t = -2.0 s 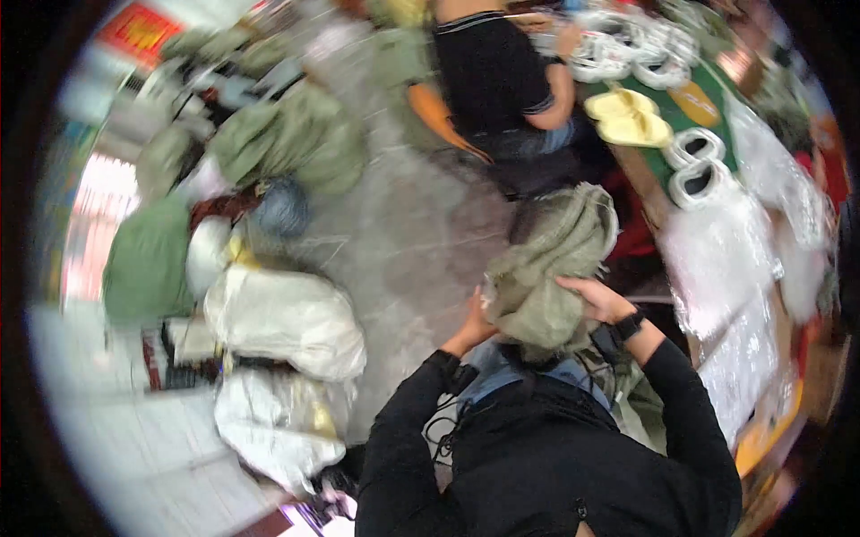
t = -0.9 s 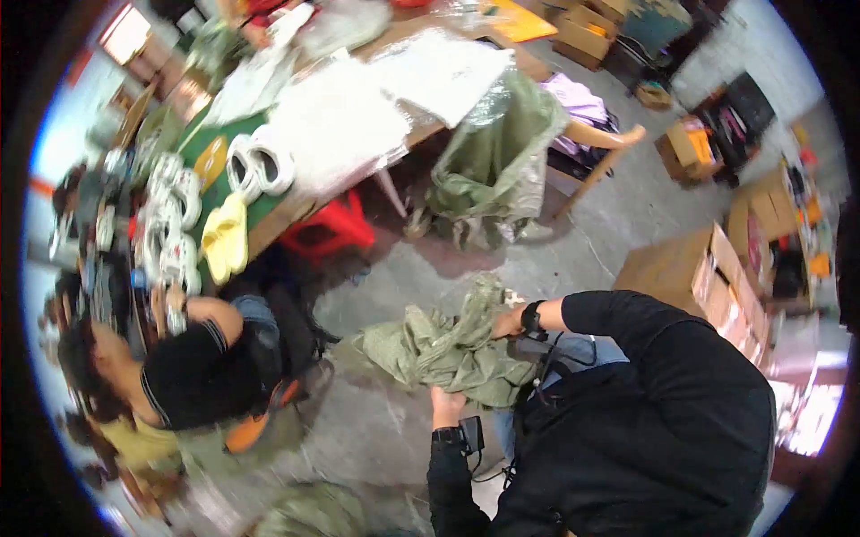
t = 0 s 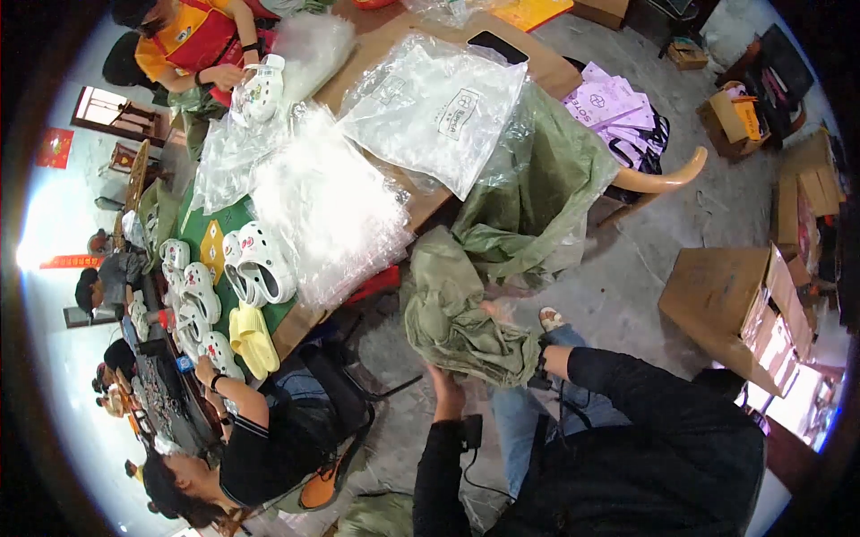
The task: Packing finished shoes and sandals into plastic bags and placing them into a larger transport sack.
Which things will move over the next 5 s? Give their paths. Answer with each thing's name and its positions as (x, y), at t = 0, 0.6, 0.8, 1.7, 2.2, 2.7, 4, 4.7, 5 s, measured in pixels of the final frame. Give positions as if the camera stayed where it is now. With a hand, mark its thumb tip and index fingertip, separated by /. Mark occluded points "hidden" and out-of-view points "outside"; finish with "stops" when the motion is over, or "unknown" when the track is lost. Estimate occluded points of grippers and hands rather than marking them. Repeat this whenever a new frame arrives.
crumpled green woven sack: (457, 315) (531, 254) hidden hidden hidden hidden hidden hidden hidden
large green transport sack: (537, 188) (537, 188) (537, 188) (537, 188) (537, 188) (536, 213) (519, 221) (479, 183) (469, 207)
left hand: (425, 362)/(438, 352) (421, 368)/(433, 368) (403, 376)/(415, 376) (407, 370)/(419, 371) (406, 349)/(411, 347) (489, 316)/(494, 293) (431, 297)/(433, 293) (421, 288)/(429, 269) (367, 274)/(360, 249)
right hand: (541, 365)/(546, 362) (478, 246)/(481, 247) (457, 252)/(458, 251) (463, 249)/(461, 231) (514, 233)/(509, 204) (524, 325)/(525, 322) (572, 166)/(583, 144) (431, 163)/(420, 141) (404, 154)/(411, 137)

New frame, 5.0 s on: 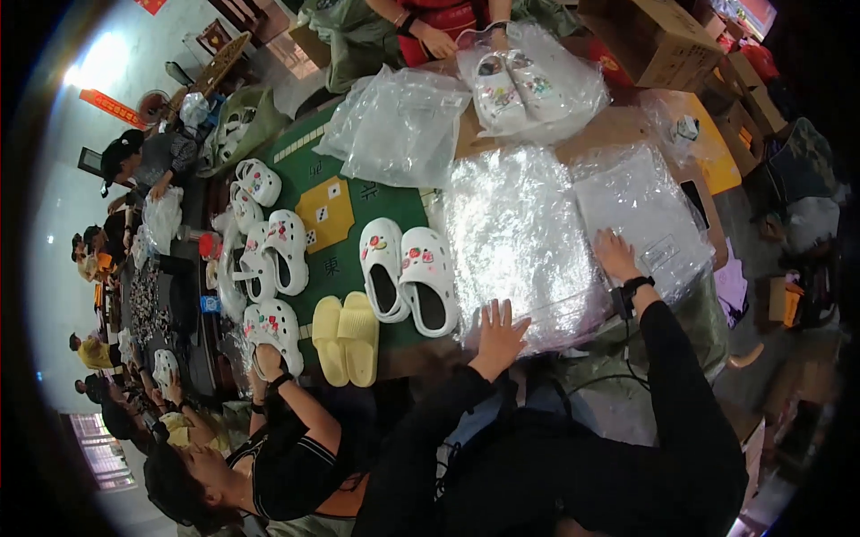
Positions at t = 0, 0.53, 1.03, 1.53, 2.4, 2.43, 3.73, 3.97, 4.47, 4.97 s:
pair of white clogs with strawberry charms: (408, 275) (408, 275) (405, 274) (395, 287) (728, 287) (726, 285) (629, 290) (617, 308) (568, 366) (566, 364)
stack of printed clear plastic bags: (642, 222) (642, 222) (642, 222) (642, 222) (647, 220) (640, 217) (508, 262) (522, 244) stops
single printed clear plastic bag: hidden hidden hidden hidden hidden hidden (506, 270) (501, 258) (501, 258) (504, 250)
left hand: (526, 342)/(530, 317) (427, 309)/(405, 293) (415, 314)/(404, 291) (424, 347)/(423, 331) (620, 249)/(598, 249) (614, 244)/(597, 248) (460, 284)/(436, 280) (519, 342)/(519, 311) (505, 323)/(517, 308) (506, 306)/(509, 290)
right hand: (594, 249)/(602, 234) (467, 314)/(464, 304) (384, 308)/(385, 295) (397, 296)/(397, 292) (732, 308)/(736, 297) (733, 309)/(736, 298) (649, 312)/(647, 296) (644, 329)/(639, 316) (592, 371)/(591, 373) (584, 369)/(581, 369)

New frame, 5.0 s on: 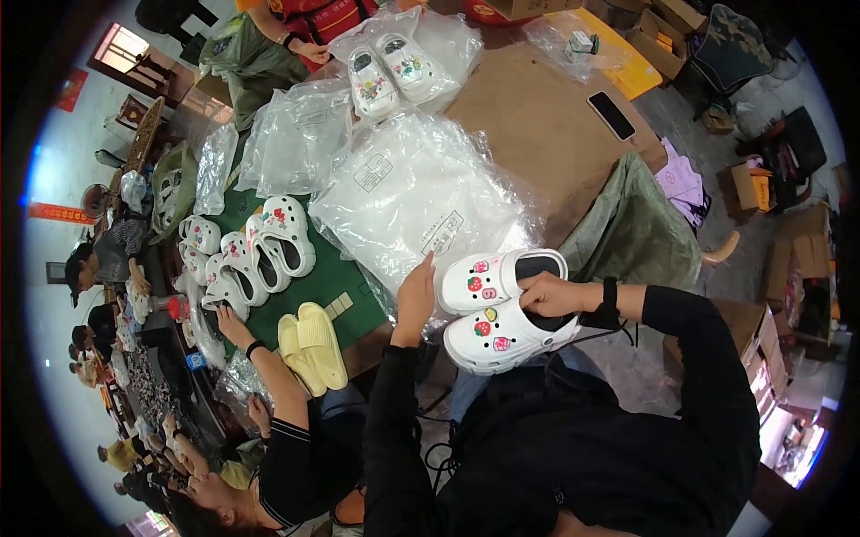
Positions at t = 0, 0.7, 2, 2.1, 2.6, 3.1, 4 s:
pair of white clogs with strawberry charms: (508, 309) (497, 261) (507, 256) (507, 256) (495, 247) (457, 254) (449, 234)
single printed clear plastic bag: (417, 217) (400, 223) (385, 226) (386, 229) (401, 219) (389, 219) (390, 227)
left hand: (433, 270)/(433, 254) (431, 289)/(427, 284) (452, 228)/(450, 211) (453, 223)/(452, 207) (491, 251)/(488, 226) (410, 282)/(384, 273) (379, 264)/(371, 254)
right hand: (532, 309)/(528, 310) (518, 273)/(509, 263) (500, 303)/(492, 295) (500, 304)/(491, 296) (494, 292)/(482, 287) (470, 259)/(458, 246) (458, 236)/(452, 221)

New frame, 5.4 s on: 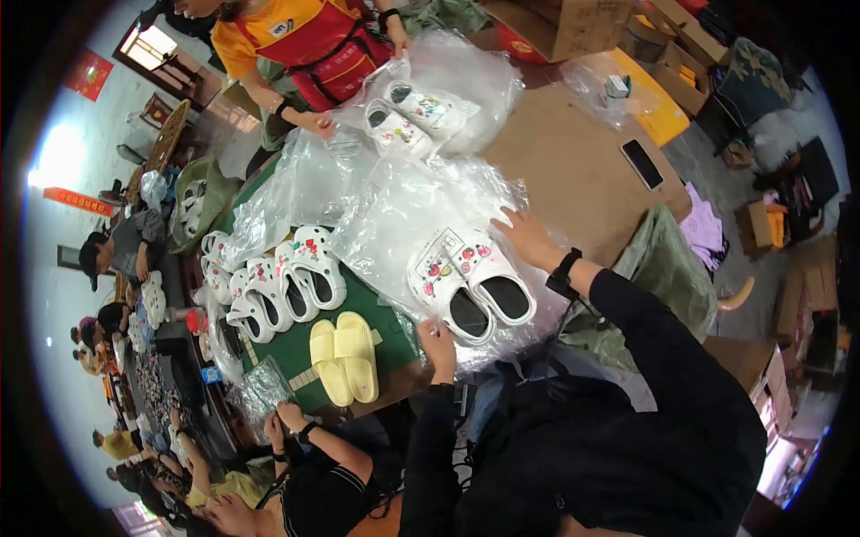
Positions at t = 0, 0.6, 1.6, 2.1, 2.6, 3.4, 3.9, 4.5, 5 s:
large green transport sack: (661, 275) (661, 275) (661, 275) (661, 275) (661, 275) (661, 275) (646, 281) (627, 285) (627, 286)
pair of white clogs with strawberry charms: (470, 282) (465, 279) (368, 306) (333, 309) (364, 317) (465, 367) (729, 347) (717, 347) (679, 330)
single printed clear plastic bag: (450, 262) (423, 269) (312, 363) (313, 327) (292, 392) (478, 383) (761, 363) (756, 343) (694, 332)
left hand: (441, 323)/(432, 320) (435, 312)/(435, 315) (360, 326)/(371, 333) (353, 325)/(357, 329) (485, 315)/(479, 312) (525, 399)/(531, 396) (583, 384)/(589, 364) (550, 372)/(552, 368) (570, 378)/(570, 376)
right hand: (509, 237)/(497, 222) (505, 242)/(501, 233) (446, 198)/(444, 197) (470, 144)/(473, 138) (474, 241)/(452, 261) (484, 296)/(474, 295) (687, 354)/(676, 348) (653, 347)/(652, 338) (621, 329)/(638, 325)

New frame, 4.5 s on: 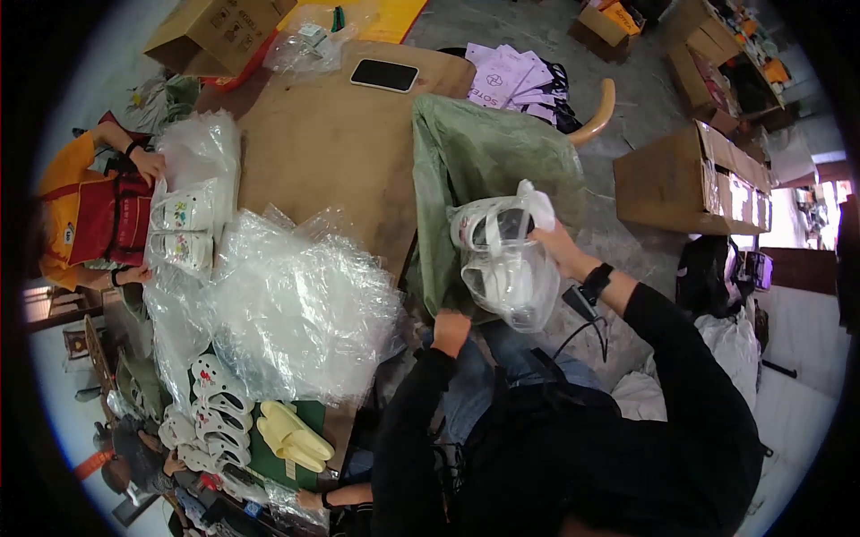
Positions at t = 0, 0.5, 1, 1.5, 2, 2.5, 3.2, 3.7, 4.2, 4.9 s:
large green transport sack: (484, 181) (475, 187) (484, 199) (497, 192) (489, 191) (298, 447) stops
pair of white clogs with strawberry charms: (505, 258) (471, 247) (480, 266) (480, 266) hidden hidden hidden hidden hidden hidden
single printed clear plastic bag: (508, 258) (471, 247) (480, 266) (480, 266) hidden hidden hidden hidden hidden hidden
left hand: (459, 323)/(460, 317) (468, 325)/(468, 322) (464, 326)/(471, 314) (471, 309)/(471, 302) (435, 300)/(434, 293) outside (174, 450)/(177, 443) (447, 480)/(453, 479) (486, 456)/(491, 453) (469, 472)/(471, 475)
right hand: (530, 237)/(527, 225) (495, 235)/(516, 215) (526, 223)/(533, 227) (599, 193)/(590, 206) (564, 176)/(579, 155) (322, 482)/(315, 484) (250, 458)/(236, 451) (210, 326)/(213, 321) (218, 334)/(223, 331) (215, 333)/(221, 327)

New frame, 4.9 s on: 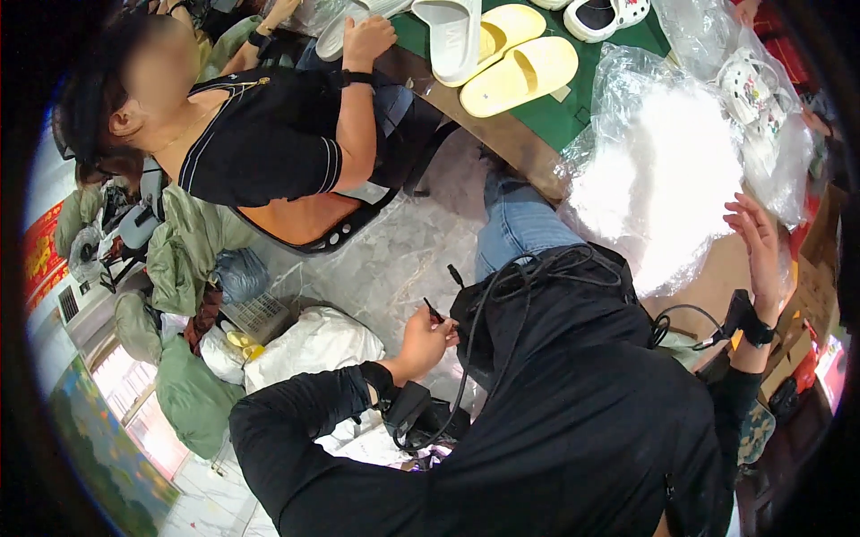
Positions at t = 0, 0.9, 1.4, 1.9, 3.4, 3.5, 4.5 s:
left hand: (450, 321)/(445, 320) (446, 327)/(446, 325) (454, 333)/(450, 333) (465, 340)/(461, 341) (468, 350)/(469, 343) (470, 350)/(470, 343) (480, 309)/(509, 318)
right hand: (746, 214)/(736, 197) (575, 164)/(555, 149) (474, 305)/(460, 311) (479, 320)/(478, 323) (465, 295)/(457, 286) (455, 273)/(442, 263) (642, 174)/(632, 164)

